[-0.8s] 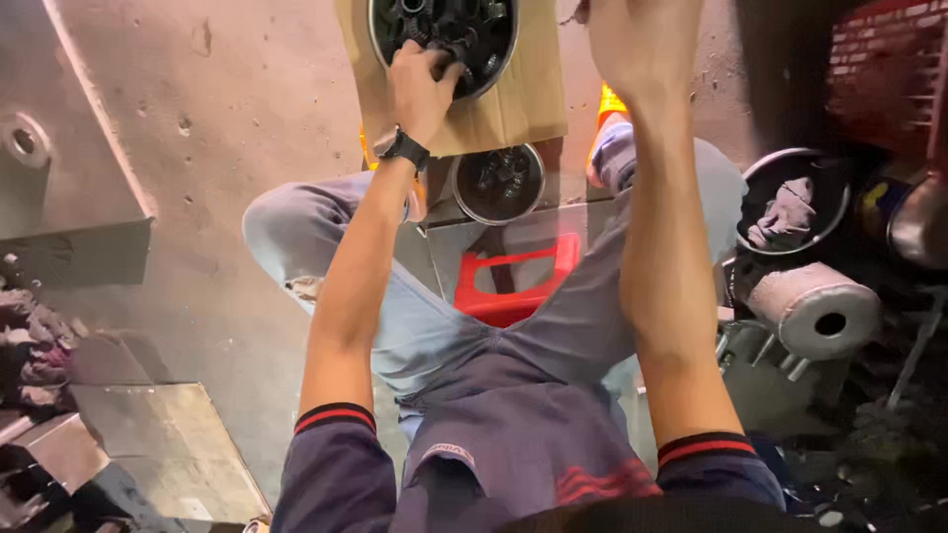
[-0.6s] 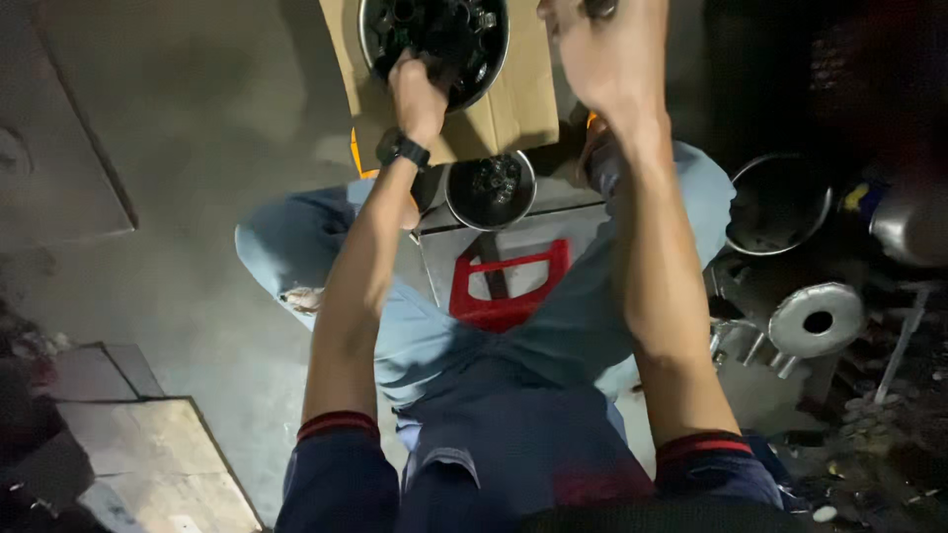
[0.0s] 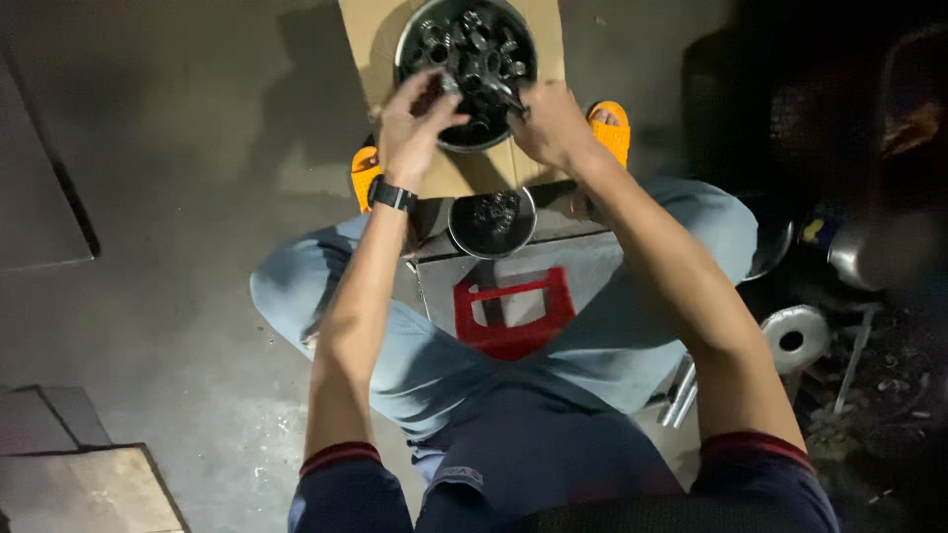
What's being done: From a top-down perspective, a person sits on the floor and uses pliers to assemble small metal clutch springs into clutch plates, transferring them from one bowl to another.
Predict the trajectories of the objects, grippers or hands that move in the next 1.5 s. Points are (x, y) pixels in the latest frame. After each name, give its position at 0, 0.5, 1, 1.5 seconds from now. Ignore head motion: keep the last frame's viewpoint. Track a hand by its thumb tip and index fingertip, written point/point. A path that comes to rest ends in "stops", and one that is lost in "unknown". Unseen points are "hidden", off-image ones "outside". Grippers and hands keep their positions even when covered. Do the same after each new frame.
metal pliers: (508, 98) (487, 114) stops
small metal clutch part with springs: (447, 83) (458, 95) (461, 103) (464, 103)
left hand: (454, 104)/(440, 77) (472, 118)/(463, 87) (457, 105)/(469, 93) (455, 105)/(462, 104)
right hand: (512, 114)/(520, 124) (493, 136)/(498, 144) (501, 146)/(503, 146) (498, 137)/(503, 141)

